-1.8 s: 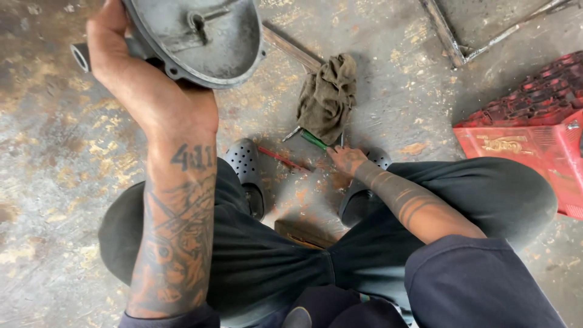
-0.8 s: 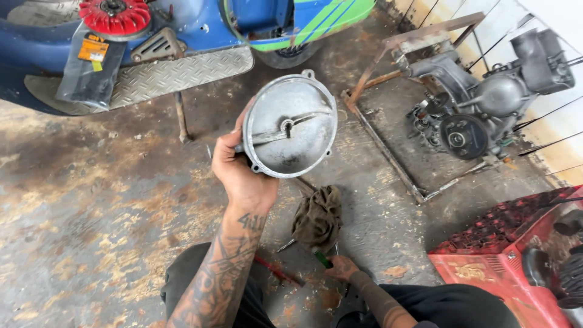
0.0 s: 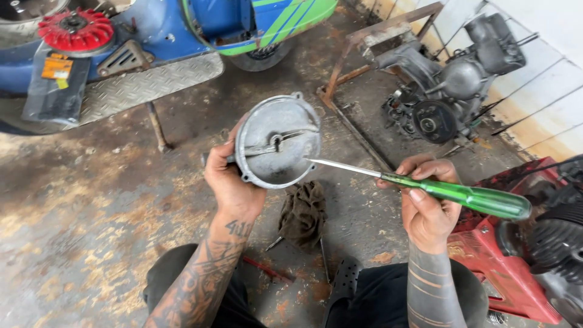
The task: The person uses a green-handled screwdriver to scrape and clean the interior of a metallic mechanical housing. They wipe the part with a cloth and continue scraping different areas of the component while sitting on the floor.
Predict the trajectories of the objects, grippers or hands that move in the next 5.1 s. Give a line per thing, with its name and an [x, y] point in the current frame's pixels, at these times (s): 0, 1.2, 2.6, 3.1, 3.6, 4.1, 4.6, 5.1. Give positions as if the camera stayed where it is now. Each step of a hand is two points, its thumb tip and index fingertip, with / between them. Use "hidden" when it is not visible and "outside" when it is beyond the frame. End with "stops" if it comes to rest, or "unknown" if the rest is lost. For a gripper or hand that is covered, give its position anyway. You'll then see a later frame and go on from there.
round gray metal housing: [277, 142] [297, 156] [294, 162] [290, 157] [299, 169] [299, 170] [304, 163] [298, 165]
green-handled screwdriver: [424, 186] [390, 208] [405, 189] [418, 204] [389, 208] [412, 216] [384, 230] [402, 227]
left hand: [228, 141]/[243, 114] [262, 159]/[278, 125] [246, 158]/[268, 130] [228, 152]/[247, 151] [238, 161]/[254, 163] [241, 162]/[256, 164] [245, 158]/[264, 161] [239, 159]/[268, 139]
right hand: [414, 191]/[420, 175] [353, 190]/[362, 188] [367, 187]/[374, 182] [378, 210]/[400, 191] [355, 217]/[369, 197] [365, 220]/[383, 203] [342, 228]/[350, 218] [363, 225]/[374, 210]

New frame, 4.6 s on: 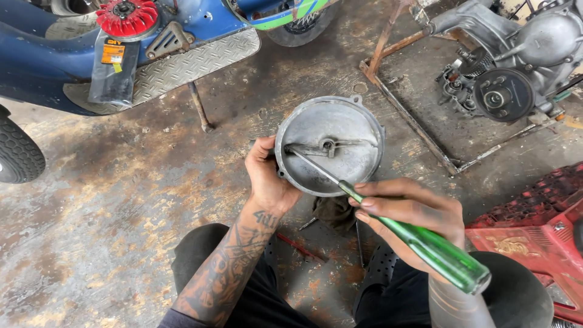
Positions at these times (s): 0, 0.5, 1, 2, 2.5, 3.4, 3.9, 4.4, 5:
round gray metal housing: [329, 146] [322, 148] [323, 147] [321, 146] [323, 143] [317, 136] [308, 128] [304, 128] [286, 121]
green-handled screwdriver: [387, 220] [419, 213] [422, 203] [423, 199] [395, 212] [407, 203] [433, 199] [400, 199] [445, 177]
left hand: [269, 138]/[288, 142] [262, 139]/[292, 119] [262, 141]/[268, 152] [259, 143]/[270, 148] [260, 140]/[280, 139] [258, 135]/[279, 123] [250, 132]/[274, 106] [248, 136]/[262, 135] [230, 133]/[237, 131]
right hand: [362, 216]/[369, 206] [385, 214]/[398, 200] [381, 207]/[406, 187] [391, 207]/[414, 187] [370, 216]/[388, 199] [376, 206]/[390, 186] [405, 199]/[433, 184] [370, 200]/[386, 185] [444, 187]/[451, 160]

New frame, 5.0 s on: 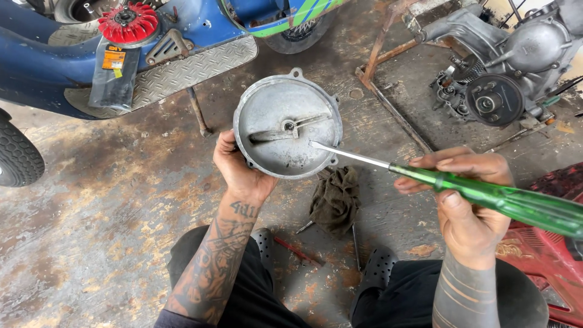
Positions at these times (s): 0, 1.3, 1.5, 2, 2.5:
round gray metal housing: [289, 126] [300, 153] [277, 143] [262, 155] [278, 169]
green-handled screwdriver: [446, 182] [382, 221] [416, 255] [548, 249] [534, 268]
left hand: [233, 136]/[241, 135] [257, 141]/[282, 137] [233, 139]/[256, 132] [212, 137]/[245, 133] [233, 133]/[267, 142]
right hand: [445, 192]/[452, 166] [362, 227]/[357, 205] [405, 265]/[390, 245] outside/[545, 238] [508, 294]/[507, 243]

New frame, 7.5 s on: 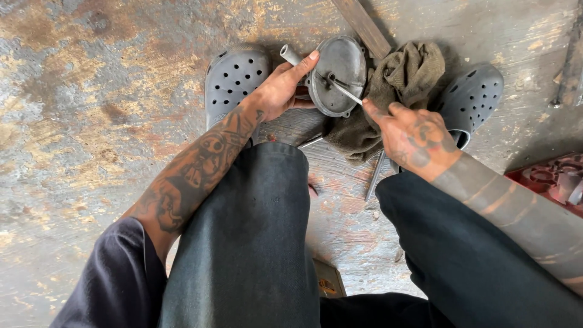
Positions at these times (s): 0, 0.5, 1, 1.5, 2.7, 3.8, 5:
green-handled screwdriver: [366, 105] [368, 109] [370, 110] [367, 115] [370, 115] [371, 93] [363, 94]
left hand: [314, 56]/[322, 69] [313, 57]/[319, 68] [314, 59]/[321, 71] [313, 57]/[319, 71] [313, 59]/[321, 75] [321, 65]/[328, 60] [324, 71]/[327, 52]
right hand: [402, 128]/[374, 102] [387, 128]/[361, 101] [391, 135]/[363, 103] [388, 136]/[358, 104] [387, 135]/[359, 104] [421, 94]/[392, 95] [411, 97]/[415, 105]

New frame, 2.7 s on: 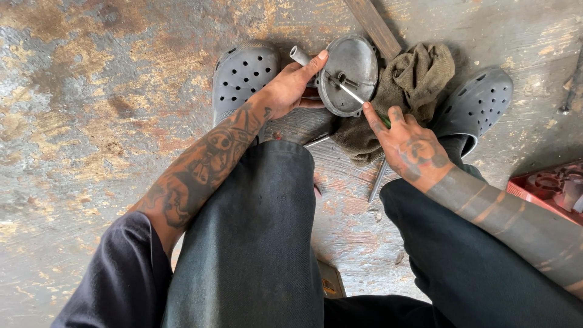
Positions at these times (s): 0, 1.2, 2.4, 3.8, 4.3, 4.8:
green-handled screwdriver: [378, 114] [380, 91] [372, 92] [394, 93] [373, 97] [375, 89]
left hand: [323, 54]/[329, 72] [331, 61]/[337, 57] [334, 67]/[337, 48] [329, 59]/[333, 59] [330, 60]/[333, 65] [330, 62]/[334, 59]
right hand: [394, 135]/[367, 103] [432, 94]/[402, 95] [421, 97]/[425, 105] [417, 95]/[411, 94] [419, 104]/[386, 91] [425, 100]/[427, 106]

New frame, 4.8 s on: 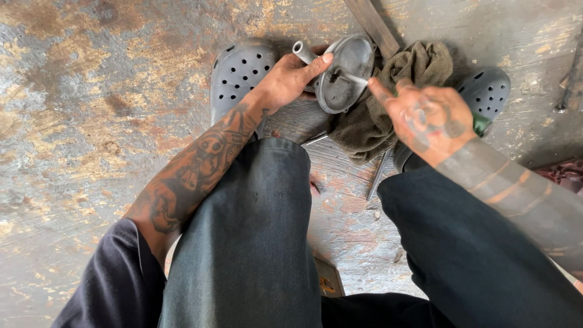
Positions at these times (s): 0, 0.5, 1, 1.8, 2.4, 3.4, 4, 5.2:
round gray metal housing: [344, 74] [345, 74] [341, 73] [349, 58] [349, 58] [350, 28] [345, 29] [343, 24]
green-handled screwdriver: [372, 86] [374, 83] [403, 109] [466, 90] [407, 78] [384, 99] [373, 83] [398, 114]
olive-brown cloth rag: [379, 109] [379, 109] [379, 109] [425, 100] [386, 117] [354, 87] [349, 91] [339, 83]
left hand: [325, 59]/[330, 55] [327, 62]/[331, 53] [322, 54]/[323, 58] [332, 85]/[312, 71] [351, 110]/[365, 97] [308, 71]/[301, 32] [307, 75]/[310, 30] [310, 40]/[318, 13]
right hand: [422, 95]/[424, 101] [423, 82]/[384, 77] [413, 115]/[387, 93] [447, 114]/[441, 112] [385, 110]/[391, 102] [421, 105]/[411, 99] [392, 104]/[374, 81] [370, 96]/[357, 65]

